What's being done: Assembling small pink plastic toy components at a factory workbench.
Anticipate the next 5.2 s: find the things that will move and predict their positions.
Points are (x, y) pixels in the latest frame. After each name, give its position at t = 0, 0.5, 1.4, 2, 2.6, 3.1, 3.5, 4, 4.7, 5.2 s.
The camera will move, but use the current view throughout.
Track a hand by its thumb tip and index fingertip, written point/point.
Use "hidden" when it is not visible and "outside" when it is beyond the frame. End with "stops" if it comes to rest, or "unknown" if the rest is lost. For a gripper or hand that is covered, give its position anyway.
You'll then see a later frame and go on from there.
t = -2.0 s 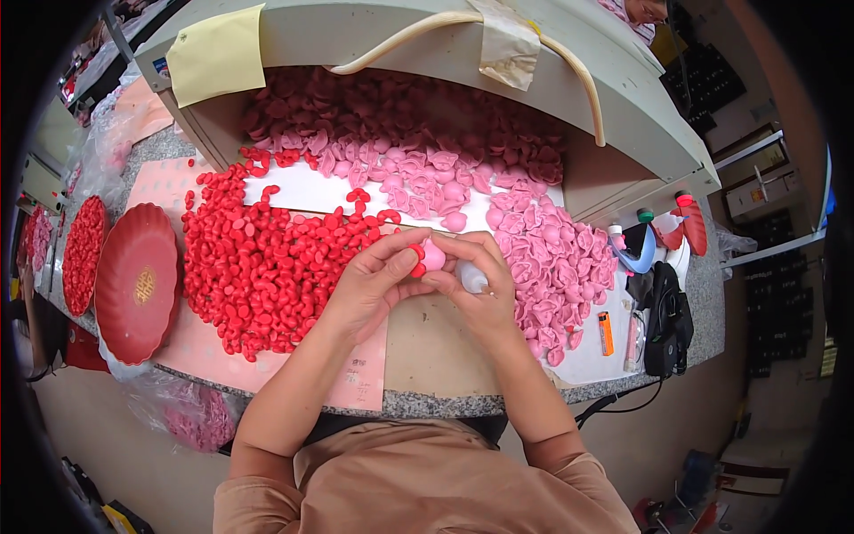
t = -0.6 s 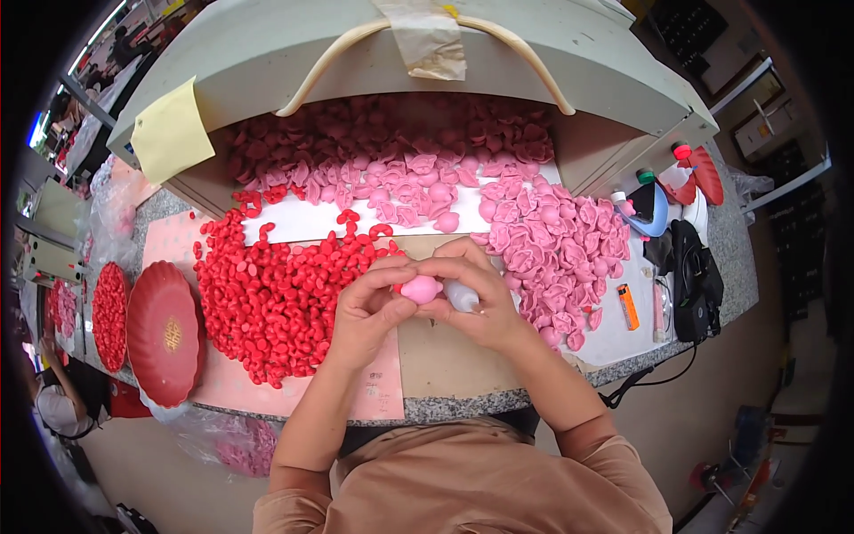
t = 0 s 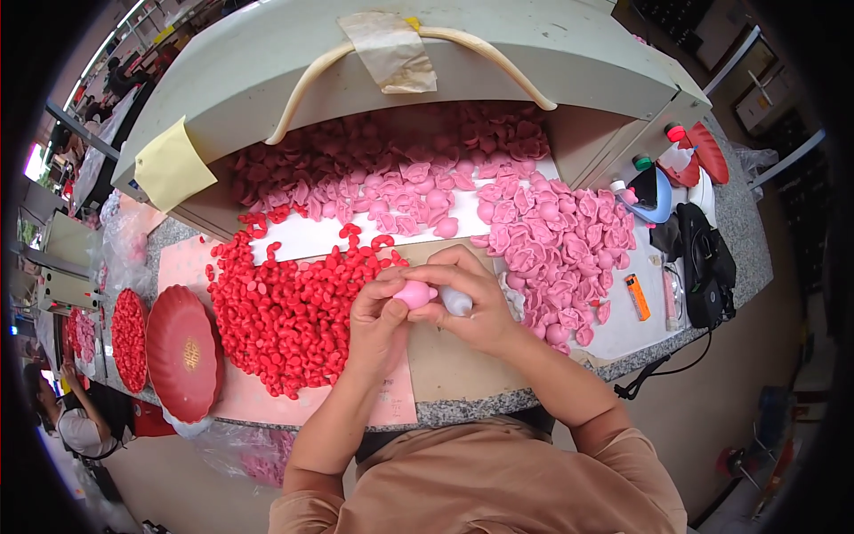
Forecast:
small translucent glue bottle: (456, 302) (461, 299) (471, 274) (457, 287) (461, 295) (465, 284) (461, 285) (484, 285) (494, 274) (478, 262)
pink toy with red feet: (414, 294) (409, 298) (400, 274) (415, 274) (418, 283) (417, 275) (402, 276) (424, 276) (182, 368) (179, 360)
left hand: (399, 309)/(399, 287) (411, 320)/(395, 284) (394, 284)/(390, 258) (404, 288)/(406, 259) (408, 297)/(404, 265) (406, 288)/(404, 254) (406, 288)/(398, 260) (423, 291)/(420, 263) (182, 359)/(174, 359) (342, 215)/(340, 195)
right hand: (414, 322)/(410, 277) (418, 313)/(410, 287) (424, 285)/(424, 248) (418, 293)/(416, 260) (419, 305)/(419, 270) (423, 295)/(424, 266) (423, 292)/(420, 271) (442, 283)/(438, 272) (499, 254)/(467, 230) (450, 259)/(460, 242)

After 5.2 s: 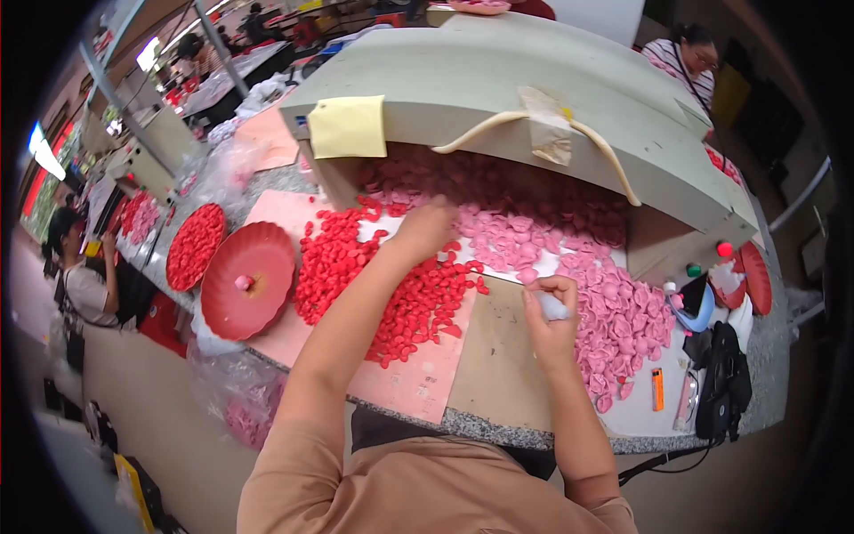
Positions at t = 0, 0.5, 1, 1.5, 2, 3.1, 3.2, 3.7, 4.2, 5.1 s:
small translucent glue bottle: (551, 307) (509, 311) (528, 309) (538, 308) (512, 361) (549, 314) (548, 315) (543, 308) (536, 312) (527, 316)
pink plastic half shell: hidden (420, 231) (462, 256) (478, 272) (459, 256) (492, 292) (497, 293) (489, 288) (495, 295) (497, 299)
red plastic feet piece: hidden (484, 282) (502, 289) (491, 367) hidden (523, 294) (527, 296) (514, 296) (503, 301) (506, 304)
left hand: (454, 232)/(458, 215) (410, 230)/(414, 217) (458, 255)/(466, 238) (475, 270)/(485, 261) (453, 254)/(467, 248) (489, 283)/(503, 281) (488, 283)/(501, 280) (484, 282)/(496, 272) (492, 293)/(500, 280) (491, 299)/(503, 296)
right hand: (531, 296)/(543, 286) (498, 301)/(499, 288) (504, 300)/(510, 294) (514, 305)/(516, 299) (499, 372)/(502, 361) (527, 305)/(534, 298) (524, 307)/(531, 295) (517, 304)/(517, 293) (511, 302)/(506, 295) (501, 308)/(495, 304)

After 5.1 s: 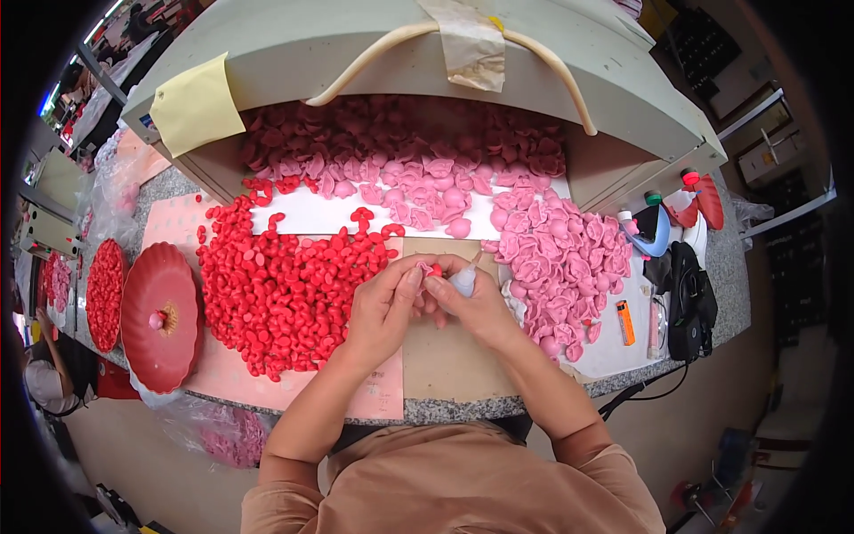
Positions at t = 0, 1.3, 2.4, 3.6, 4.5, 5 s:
small translucent glue bottle: (463, 280) (459, 291) (499, 259) (492, 267) stops
red plastic feet piece: (435, 271) (411, 244) (411, 266) stops
left hand: (415, 273)/(429, 263) (390, 240)/(401, 219) (402, 257)/(427, 249) (402, 257)/(430, 257) stops
right hand: (430, 279)/(421, 274) (453, 257)/(436, 264) (486, 260)/(498, 253) (473, 272)/(492, 257) stops

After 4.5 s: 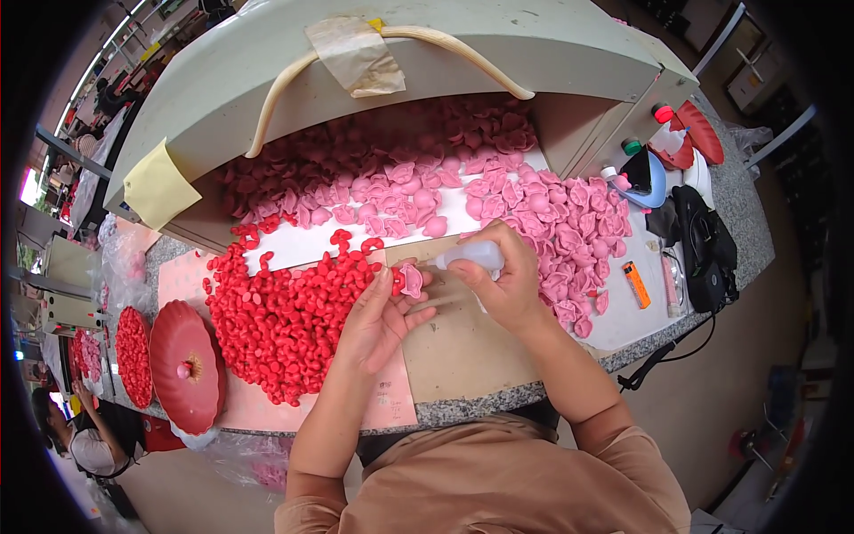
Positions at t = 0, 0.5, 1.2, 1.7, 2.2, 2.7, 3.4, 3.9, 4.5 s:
small translucent glue bottle: (471, 258) (471, 261) (469, 266) (469, 269) (468, 268) (469, 267) (463, 276) (466, 270) (471, 261)
pink plastic half shell: (411, 279) (411, 279) (403, 273) (396, 261) stops
left hand: (381, 270)/(413, 265) (381, 270)/(413, 263) (377, 272)/(398, 255) (372, 271)/(385, 245) (369, 270)/(383, 243) (371, 270)/(382, 244) (375, 272)/(386, 244) stops
right hand: (453, 268)/(470, 248) (449, 272)/(468, 250) (445, 277)/(466, 255) (440, 284)/(463, 257) (444, 280)/(464, 254) (444, 277)/(465, 254) (438, 288)/(452, 266) (440, 284)/(460, 259) (452, 272)/(469, 251)

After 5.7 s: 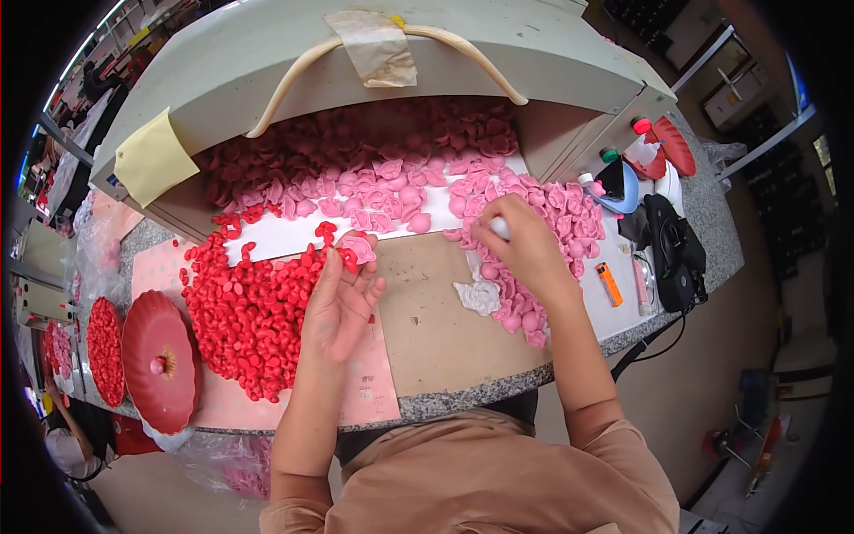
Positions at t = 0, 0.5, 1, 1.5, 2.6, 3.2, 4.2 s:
small translucent glue bottle: (499, 227) (461, 254) (427, 291) (465, 265) (455, 271) (448, 291) (449, 294)
pink plastic half shell: (359, 247) (332, 237) (344, 237) (385, 253) (408, 263) (410, 286) (390, 293)
red plastic feet piece: (347, 259) (321, 245) (333, 244) (375, 258) (398, 275) (395, 292) hidden
pink plastic half shell: hidden (424, 279) (406, 292) (418, 256) (412, 266) (416, 288) (392, 299)
left hand: (329, 253)/(351, 235) (303, 243)/(324, 236) (316, 242)/(335, 236) (360, 256)/(376, 246) (391, 272)/(399, 251) (407, 298)/(407, 281) (367, 311)/(370, 289)
right hand: (486, 230)/(496, 215) (437, 262)/(440, 259) (410, 305)/(405, 280) (423, 276)/(419, 247) (418, 279)/(412, 248) (415, 306)/(409, 270) (410, 306)/(399, 283)

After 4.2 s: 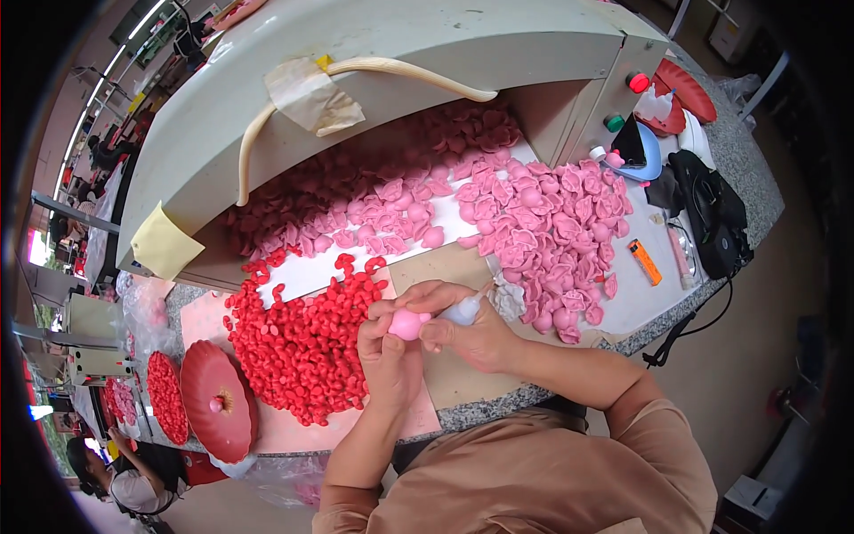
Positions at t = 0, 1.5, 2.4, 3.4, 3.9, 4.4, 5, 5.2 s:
small translucent glue bottle: (462, 312) (458, 308) (459, 295) (462, 301) (461, 298) (461, 303) stops
pink plastic half shell: (404, 320) (404, 314) (412, 292) (421, 300) (420, 294) (419, 298) stops
red plastic feet piece: hidden hidden (400, 305) (411, 306) (413, 293) (416, 301) stops
pink plastic half shell: (407, 326) (407, 319) (415, 296) (426, 306) (424, 299) (425, 304) stops
left hand: (386, 341)/(386, 319) (389, 330)/(389, 311) (407, 316)/(378, 288) (423, 325)/(396, 296) (418, 313)/(400, 284) (420, 319)/(404, 296) stops
right hand: (424, 331)/(410, 311) (421, 327)/(409, 306) (419, 315)/(407, 282) (428, 313)/(412, 287) (428, 306)/(417, 281) (430, 313)/(420, 284) stops

